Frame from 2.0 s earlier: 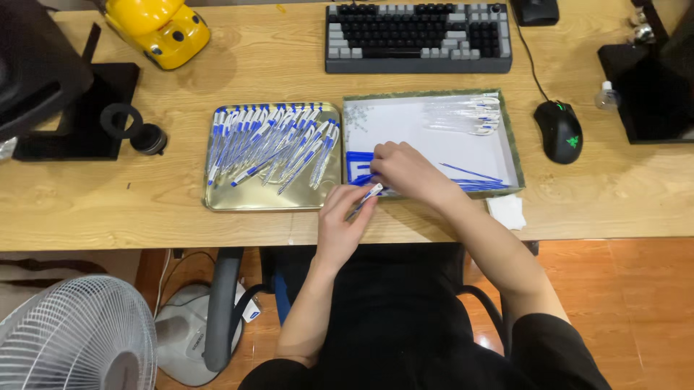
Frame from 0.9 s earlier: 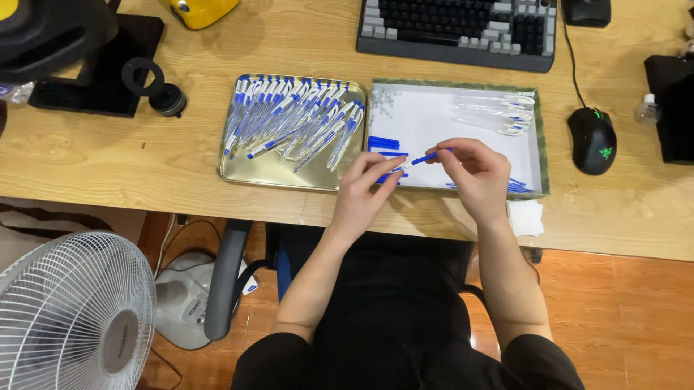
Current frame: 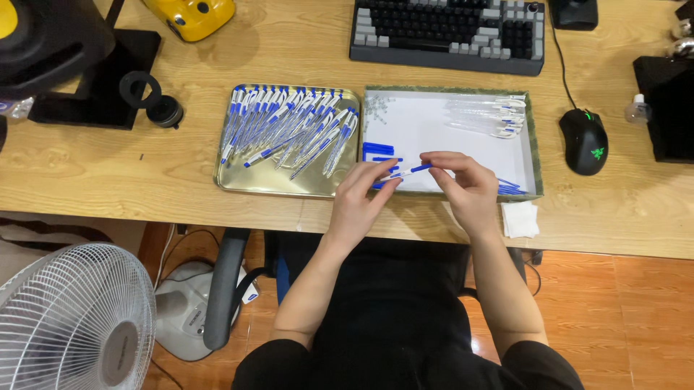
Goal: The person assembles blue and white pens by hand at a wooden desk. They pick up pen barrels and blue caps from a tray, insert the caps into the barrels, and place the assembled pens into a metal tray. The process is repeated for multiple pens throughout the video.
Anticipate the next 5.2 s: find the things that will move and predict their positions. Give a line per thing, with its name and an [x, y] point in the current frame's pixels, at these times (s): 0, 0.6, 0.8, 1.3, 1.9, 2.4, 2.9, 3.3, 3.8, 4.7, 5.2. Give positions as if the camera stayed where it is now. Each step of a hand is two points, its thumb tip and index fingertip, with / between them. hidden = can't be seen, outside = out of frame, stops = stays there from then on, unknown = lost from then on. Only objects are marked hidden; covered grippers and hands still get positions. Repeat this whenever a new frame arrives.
clear and white pen barrel: [393, 177] [416, 182] [407, 168] [404, 173] [402, 176] [408, 177] [414, 184] [362, 166] [308, 128] hidden hidden
left hand: [400, 181]/[399, 159] [414, 195]/[416, 176] [396, 180]/[399, 159] [388, 183]/[390, 153] [390, 186]/[393, 155] [387, 189]/[401, 165] [399, 193]/[410, 178] [355, 167]/[356, 147] [332, 144]/[310, 125] [358, 158]/[361, 156] [362, 168]/[357, 153]
right hand: [428, 169]/[430, 164] [430, 181]/[440, 153] [441, 174]/[441, 159] [433, 185]/[426, 168] [438, 187]/[428, 170] [441, 193]/[431, 173] [481, 176]/[466, 162] [475, 177]/[460, 168] [469, 168]/[459, 159] [483, 139]/[485, 135] [387, 134]/[382, 126]

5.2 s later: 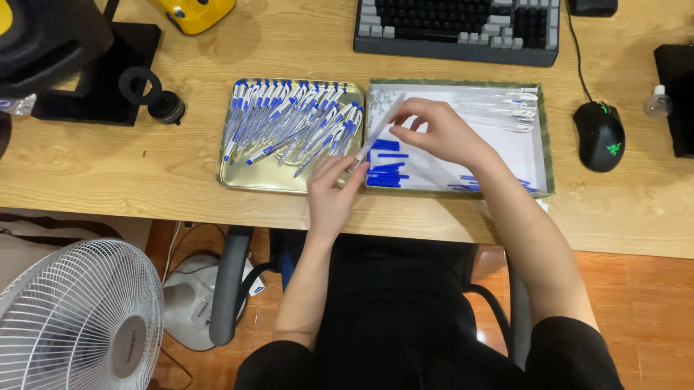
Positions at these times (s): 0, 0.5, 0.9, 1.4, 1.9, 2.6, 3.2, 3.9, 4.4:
clear and white pen barrel: [376, 132] [357, 169] [397, 182] [406, 194] [404, 195] [400, 193] [408, 198] [380, 185] [369, 180]
thin blue ink refill: hidden hidden hidden hidden hidden [469, 182] [471, 161] hidden hidden
blue pen cap: hidden hidden hidden hidden hidden hidden hidden [390, 169] [405, 168]
left hand: [367, 168]/[362, 152] [344, 171]/[342, 161] [404, 194]/[408, 171] [410, 202]/[415, 175] [411, 204]/[415, 181] [408, 198]/[414, 176] [416, 203]/[425, 186] [391, 193]/[381, 178] [381, 184]/[375, 171]
right hand: [393, 133]/[389, 124] [406, 126]/[400, 115] [420, 160]/[413, 156] [422, 187]/[411, 186] [421, 181]/[414, 180] [480, 189]/[481, 186] [471, 162]/[492, 142] [405, 168]/[403, 160] [409, 170]/[404, 166]

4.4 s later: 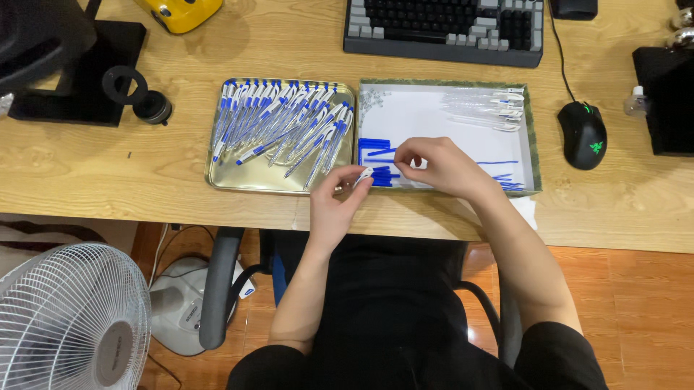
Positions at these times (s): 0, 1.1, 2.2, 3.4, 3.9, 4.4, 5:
clear and white pen barrel: [361, 178] [373, 190] [385, 194] [401, 190] [404, 189] [412, 188] [399, 185]
left hand: [373, 182]/[367, 169] [387, 190]/[383, 179] [401, 196]/[401, 184] [384, 199]/[399, 173] [385, 199]/[397, 166] [389, 201]/[412, 180] [380, 201]/[394, 176]
right hand: [401, 167]/[396, 163] [407, 174]/[406, 164] [403, 195]/[400, 186] [436, 197]/[426, 185] [442, 201]/[430, 190] [459, 190]/[450, 172] [476, 185]/[462, 170]

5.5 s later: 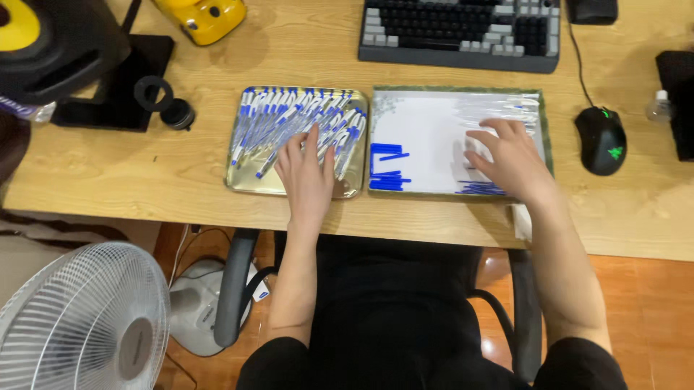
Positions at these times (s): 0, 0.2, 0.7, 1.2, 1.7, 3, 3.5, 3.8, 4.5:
clear and white pen barrel: hidden hidden [420, 156] [351, 195] [358, 198] [404, 207] [409, 203] [405, 197] [410, 205]
thin blue ink refill: hidden hidden hidden hidden hidden hidden [477, 178] [482, 165] [461, 161]
left hand: [332, 150]/[316, 128] [360, 164]/[350, 142] [388, 176]/[398, 185] [353, 183]/[364, 188] [362, 188]/[373, 191] [409, 216]/[404, 205] [414, 214]/[413, 205] [411, 214]/[406, 199] [409, 216]/[408, 201]
right hand: [473, 154]/[470, 135] [482, 130]/[483, 120] [426, 156]/[423, 145] [403, 117]/[399, 114] [398, 105]/[399, 101] [466, 172]/[464, 169] [477, 181]/[480, 181] [482, 151]/[479, 133] [478, 142]/[497, 124]

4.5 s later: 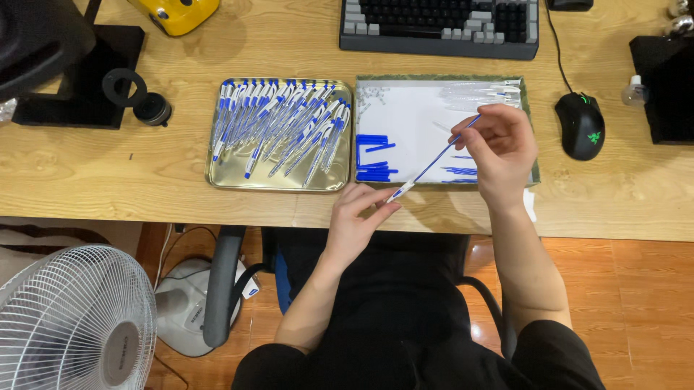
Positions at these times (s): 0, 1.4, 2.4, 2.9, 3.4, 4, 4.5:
clear and white pen barrel: [397, 194] [365, 177] [379, 187] [382, 189] [389, 192] stops
blue pen cap: [380, 147] [393, 180] [401, 166] [404, 169] [411, 171] [420, 176] [422, 180]
left hand: [397, 205]/[396, 190] [370, 190]/[365, 173] [377, 194]/[374, 178] [380, 197]/[379, 182] [386, 201]/[384, 184] stops
right hand: [463, 128]/[481, 109] [388, 188]/[383, 182] [401, 168]/[400, 155] [401, 172]/[398, 156] [409, 174]/[406, 152] [417, 183]/[431, 163] [426, 183]/[439, 171]

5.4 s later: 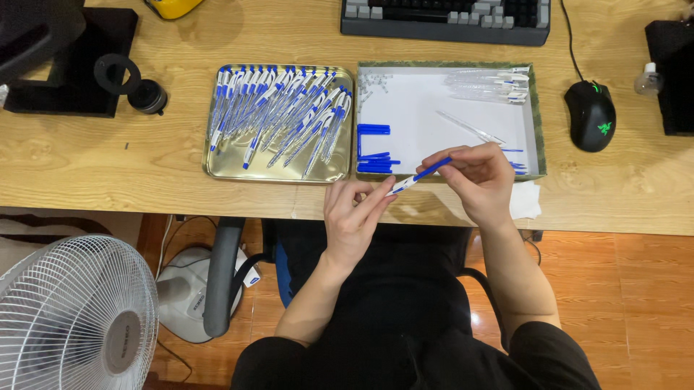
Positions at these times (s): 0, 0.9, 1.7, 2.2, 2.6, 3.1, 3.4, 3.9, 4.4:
clear and white pen barrel: [398, 187] [391, 190] [406, 131] [413, 138] [422, 153] [407, 144] [397, 146] [409, 164] [354, 135]
blue pen cap: [433, 168] [428, 180] [446, 129] hidden hidden hidden hidden hidden hidden
left hand: [391, 194]/[393, 177] [387, 192]/[392, 178] [403, 135]/[400, 122] [410, 140]/[408, 122] [421, 154]/[419, 136] [378, 149]/[378, 139] [370, 146]/[370, 142] [377, 159]/[379, 155] [341, 151]/[328, 142]
right hand: [439, 169]/[453, 156] [433, 184]/[446, 176] [460, 142]/[455, 123] [443, 163]/[440, 126] [432, 162]/[442, 141] [455, 146]/[462, 130] [440, 151]/[448, 148] [423, 169]/[425, 156] [458, 142]/[462, 126]

